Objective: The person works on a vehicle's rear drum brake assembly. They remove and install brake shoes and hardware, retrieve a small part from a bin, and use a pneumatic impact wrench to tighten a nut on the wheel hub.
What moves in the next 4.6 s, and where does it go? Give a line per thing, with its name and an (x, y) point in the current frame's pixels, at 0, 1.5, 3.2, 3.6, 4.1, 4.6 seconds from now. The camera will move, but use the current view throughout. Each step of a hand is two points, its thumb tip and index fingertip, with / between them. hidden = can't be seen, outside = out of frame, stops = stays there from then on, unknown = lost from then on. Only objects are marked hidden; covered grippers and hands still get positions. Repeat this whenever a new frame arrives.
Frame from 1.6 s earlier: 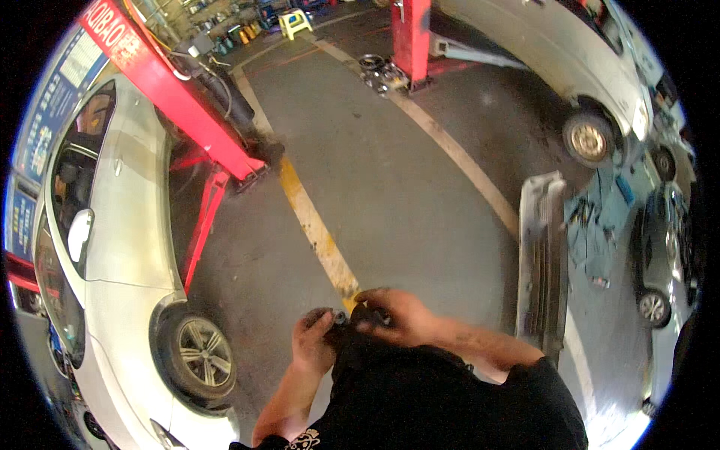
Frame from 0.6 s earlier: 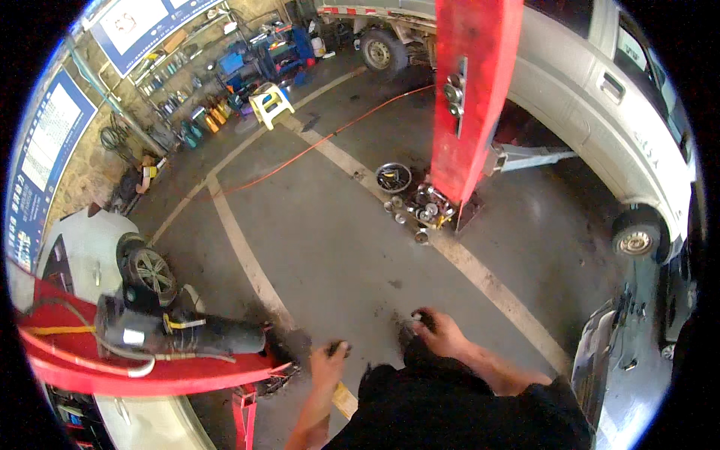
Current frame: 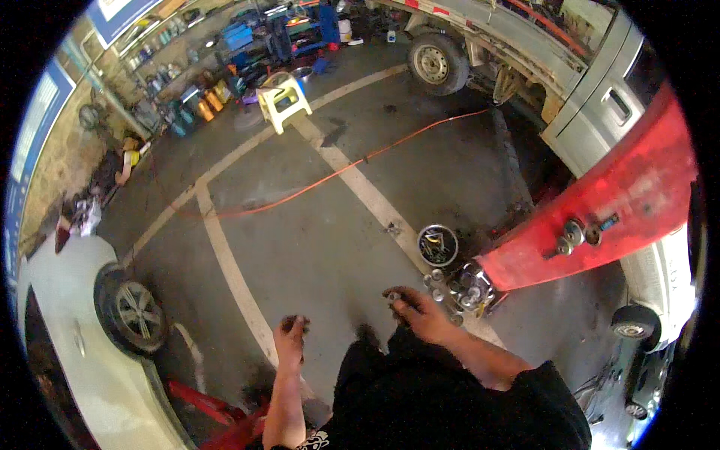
metal wheel stud: (295, 324) hidden outside outside outside outside
silver spacer nut: (394, 297) hidden hidden hidden hidden outside
left hand: (299, 318)/(303, 320) (324, 24)/(324, 22) outside outside outside outside
right hand: (394, 304)/(386, 297) (328, 27)/(328, 29) outside outside (407, 1)/(408, 4) outside/(422, 1)

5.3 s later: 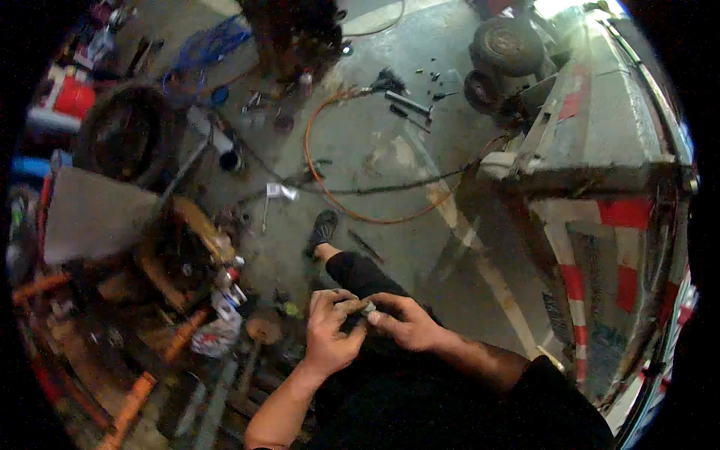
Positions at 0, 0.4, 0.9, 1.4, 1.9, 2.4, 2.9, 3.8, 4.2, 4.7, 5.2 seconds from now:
metal wheel stud: hidden hidden outside outside (525, 3) hidden hidden (515, 96) stops
silver spacer nut: (368, 308) (417, 134) (482, 68) hidden hidden hidden hidden hidden (508, 94) stops
left hand: (361, 320)/(357, 306) (360, 129)/(358, 113) outside outside (522, 1)/(524, 6) (520, 47)/(521, 54) (507, 88)/(514, 98) (516, 92)/(517, 99) (516, 93)/(516, 100) stops
right hand: (366, 317)/(360, 311) (418, 129)/(405, 137) (485, 63)/(475, 68) (466, 89)/(457, 93) (501, 45)/(494, 53) (486, 25)/(484, 27) (484, 63)/(480, 65) (510, 93)/(505, 96) stops

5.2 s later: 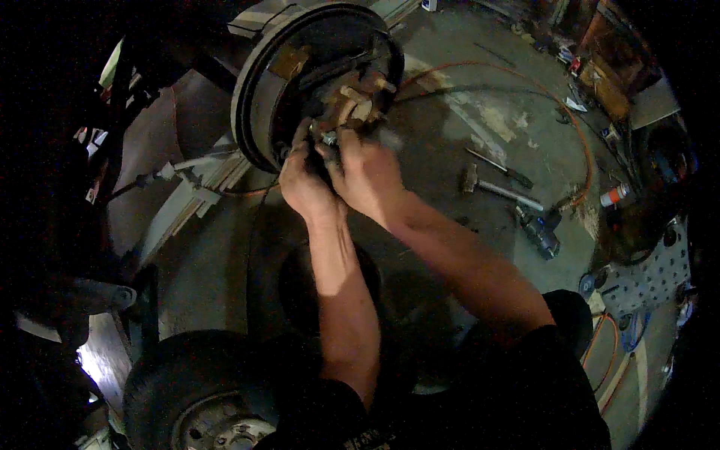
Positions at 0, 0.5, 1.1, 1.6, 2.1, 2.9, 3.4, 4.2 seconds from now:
left hand: (297, 144)/(306, 119) (302, 144)/(313, 120) (304, 144)/(315, 119) (304, 145)/(313, 119) (305, 145)/(315, 121) (305, 141)/(317, 118) (297, 146)/(306, 119) (281, 149)/(290, 126)
right hand: (324, 155)/(340, 141) (324, 140)/(343, 139) (333, 133)/(337, 139) (333, 134)/(334, 139) (341, 126)/(345, 135) (339, 134)/(353, 125) (323, 145)/(343, 139) (308, 146)/(326, 155)

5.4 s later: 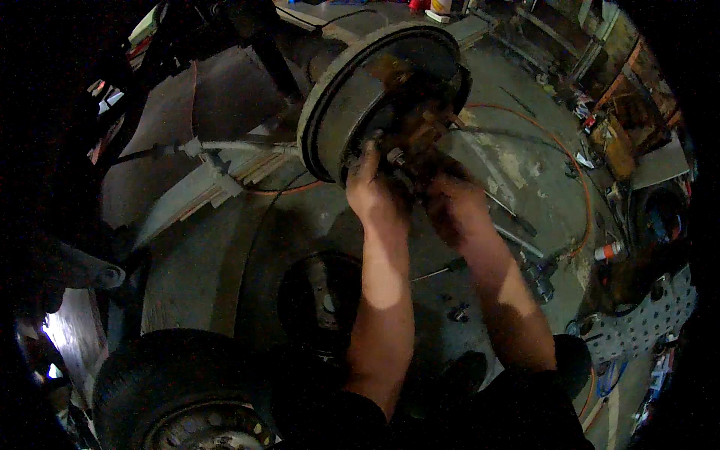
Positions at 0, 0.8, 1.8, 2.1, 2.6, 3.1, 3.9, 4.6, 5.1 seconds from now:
left hand: (367, 146)/(378, 133) (361, 145)/(370, 135) (361, 142)/(371, 133) (360, 143)/(372, 132) (361, 144)/(372, 129) (365, 142)/(375, 130) (383, 134)/(394, 133) (392, 121)/(401, 121) (343, 109)/(356, 104)
right hand: (427, 179)/(420, 165) (388, 184)/(407, 161) (386, 178)/(408, 163) (390, 173)/(409, 156) (392, 173)/(414, 161) (396, 172)/(408, 162) (446, 147)/(451, 139) (445, 156)/(452, 146) (365, 132)/(380, 147)

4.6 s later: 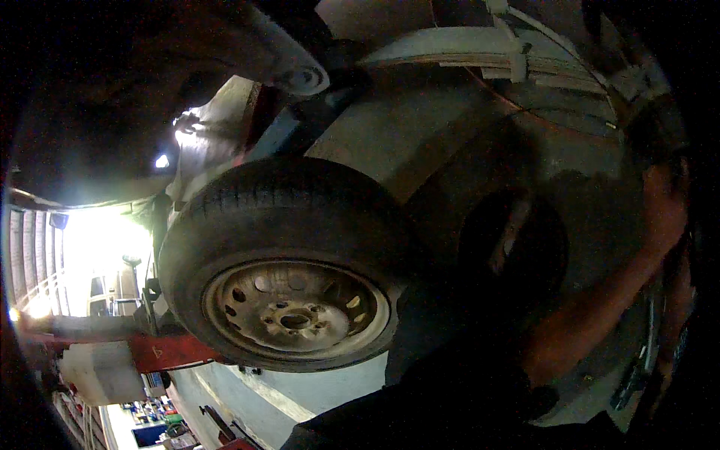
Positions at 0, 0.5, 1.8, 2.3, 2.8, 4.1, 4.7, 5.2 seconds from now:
black pneumatic impact wrench: hidden hidden (616, 363) (630, 361) (631, 354) (665, 318) (668, 339) (649, 328)
chrome socket: hidden hidden (638, 322) (674, 295) (679, 278) hidden hidden (683, 230)
left hand: (667, 138)/(669, 143) (647, 94)/(652, 97) (603, 309)/(598, 304) (674, 248)/(669, 250) (677, 231)/(676, 244) (640, 241)/(659, 251) (680, 225)/(685, 224) (655, 204)/(661, 206)
right hand: (685, 214)/(687, 207) (659, 135)/(654, 155) (629, 384)/(638, 366) (635, 377)/(652, 349) (635, 373)/(653, 340) unknown

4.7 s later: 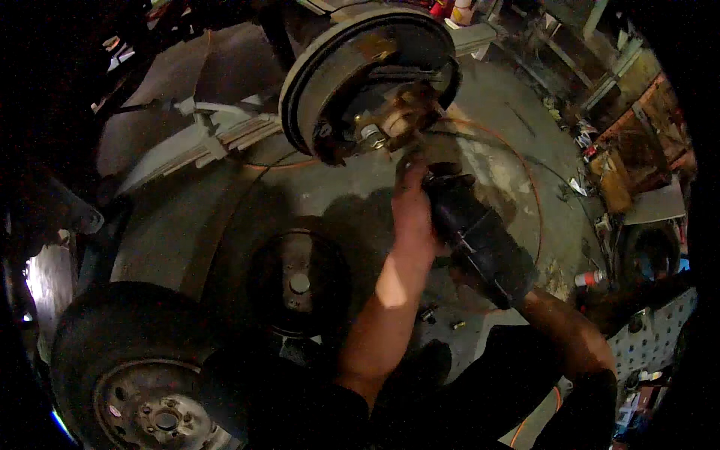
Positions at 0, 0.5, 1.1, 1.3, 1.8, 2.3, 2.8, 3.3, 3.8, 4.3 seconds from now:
black pneumatic impact wrench: (478, 238) (431, 247) (433, 249) (427, 247) (456, 260) (483, 294) (459, 261) (467, 259) (487, 244) (487, 241)
chrome socket: hidden (383, 153) (387, 155) (379, 149) (409, 199) (425, 225) (426, 250) (427, 275) stops
dark steel socket: (429, 315) (429, 315) (429, 315) (429, 315) (429, 315) (429, 315) (423, 290) (414, 253) (399, 200) (406, 192)
orange air hose: (523, 163) (532, 156) (521, 149) (520, 148) (540, 198) (556, 204) (547, 188) (536, 171) (529, 161) (535, 164)
left hand: (414, 156)/(431, 152) (361, 160)/(374, 157) (372, 156)/(393, 154) (367, 158)/(388, 153) (397, 179)/(423, 175) (403, 215)/(415, 209) (422, 305)/(420, 302) (420, 238)/(422, 234) (386, 178)/(398, 181) (396, 176)/(406, 179)
right hand: (461, 270)/(458, 238) (456, 225)/(447, 217) (454, 249)/(448, 217) (453, 245)/(445, 216) (476, 277)/(476, 230) (503, 296)/(499, 269) (483, 273)/(478, 250) (481, 289)/(481, 256) (476, 285)/(474, 250) (483, 283)/(476, 252)

